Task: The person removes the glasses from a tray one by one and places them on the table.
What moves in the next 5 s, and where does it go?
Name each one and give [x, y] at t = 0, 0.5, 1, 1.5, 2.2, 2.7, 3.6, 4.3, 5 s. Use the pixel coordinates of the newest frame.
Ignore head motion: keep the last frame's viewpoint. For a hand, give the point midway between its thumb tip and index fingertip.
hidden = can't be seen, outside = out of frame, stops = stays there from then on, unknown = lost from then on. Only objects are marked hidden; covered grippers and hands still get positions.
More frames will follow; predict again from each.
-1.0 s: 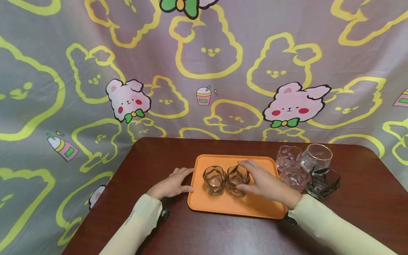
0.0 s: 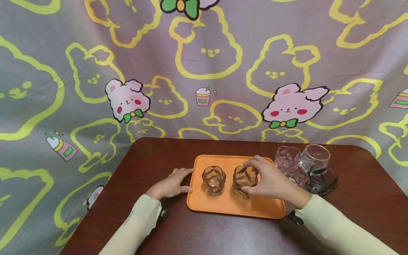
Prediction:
smoky faceted glass: [245, 181] [268, 178] [295, 193] [307, 209] [303, 205] [299, 207] stops
right hand: [243, 178] [266, 174] [291, 189] [305, 206] [301, 203] [302, 202] [285, 192] [246, 175] [220, 173]

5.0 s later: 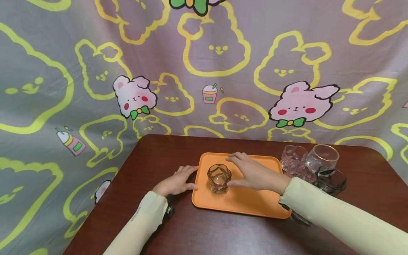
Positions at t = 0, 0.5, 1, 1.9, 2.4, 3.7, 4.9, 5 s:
smoky faceted glass: [219, 178] [219, 178] [218, 178] [221, 176] [239, 167] [316, 166] [360, 217] [357, 220]
right hand: [225, 172] [219, 171] [216, 175] [218, 175] [237, 162] [314, 158] [365, 207] [360, 210]

